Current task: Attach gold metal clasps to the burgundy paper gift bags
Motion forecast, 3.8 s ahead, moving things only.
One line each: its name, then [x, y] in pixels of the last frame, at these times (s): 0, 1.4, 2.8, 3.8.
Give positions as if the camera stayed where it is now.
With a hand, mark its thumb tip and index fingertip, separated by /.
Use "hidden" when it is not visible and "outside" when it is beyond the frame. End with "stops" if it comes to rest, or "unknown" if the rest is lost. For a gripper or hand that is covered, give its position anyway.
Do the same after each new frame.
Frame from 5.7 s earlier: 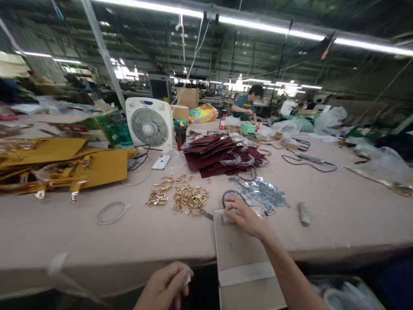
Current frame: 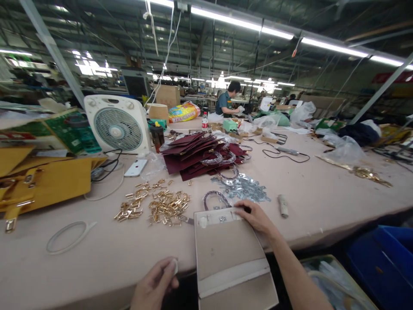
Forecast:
right hand: [237, 211]/[235, 208] [239, 214]/[238, 217] [218, 219]/[220, 210] [226, 212]/[225, 206]

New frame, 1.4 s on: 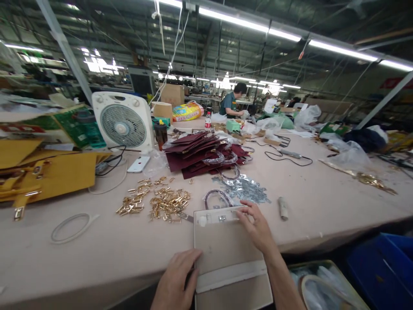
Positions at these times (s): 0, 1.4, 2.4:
right hand: [238, 213]/[237, 216] [218, 217]/[220, 208] [226, 210]/[225, 205]

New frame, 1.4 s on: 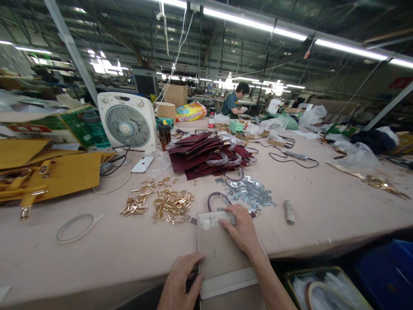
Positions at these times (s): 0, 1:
right hand: [223, 220]/[225, 210] [232, 213]/[231, 207]

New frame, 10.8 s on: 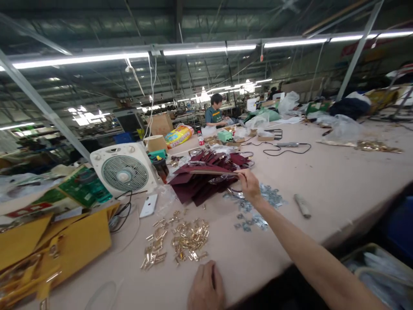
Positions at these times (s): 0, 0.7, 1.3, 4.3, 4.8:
burgundy gift bag with wrapped handle: [203, 175] [257, 265] [277, 287] hidden [299, 303]
left hand: [212, 269]/[216, 264] [215, 232]/[225, 228] [234, 256]/[227, 242] unknown
right hand: [240, 174]/[236, 174] [314, 288]/[302, 279] [333, 266]/[314, 254] [286, 217]/[271, 209] [302, 263]/[294, 235]

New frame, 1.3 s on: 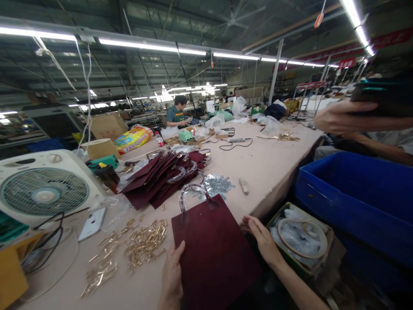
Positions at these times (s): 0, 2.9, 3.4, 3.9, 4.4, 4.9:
burgundy gift bag with wrapped handle: [213, 251] hidden [226, 256] [216, 260] [217, 260] [214, 263]
right hand: [251, 222]/[244, 219] [224, 197]/[217, 194] [236, 229]/[233, 210] [224, 228]/[221, 215] [226, 230]/[224, 216] [224, 231]/[223, 218]

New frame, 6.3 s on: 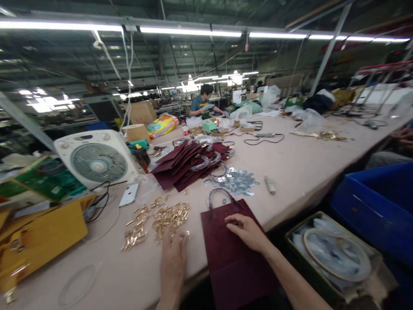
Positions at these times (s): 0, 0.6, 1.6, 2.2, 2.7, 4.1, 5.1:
small gold clasp fitting: hidden [230, 226] [236, 213] [227, 217] [225, 216] [217, 215] [214, 217]
gold metal clasp plate: hidden hidden hidden [211, 223] [213, 226] hidden [196, 233]
left hand: [185, 237]/[186, 236] [232, 230]/[233, 230] [217, 214]/[211, 214] [212, 216]/[212, 207] [222, 220]/[221, 211] unknown
right hand: [228, 225]/[226, 222] [234, 228]/[232, 229] [238, 212]/[237, 213] [229, 212]/[229, 213] [227, 214]/[226, 214] [218, 218]/[218, 218] [214, 219]/[215, 220]

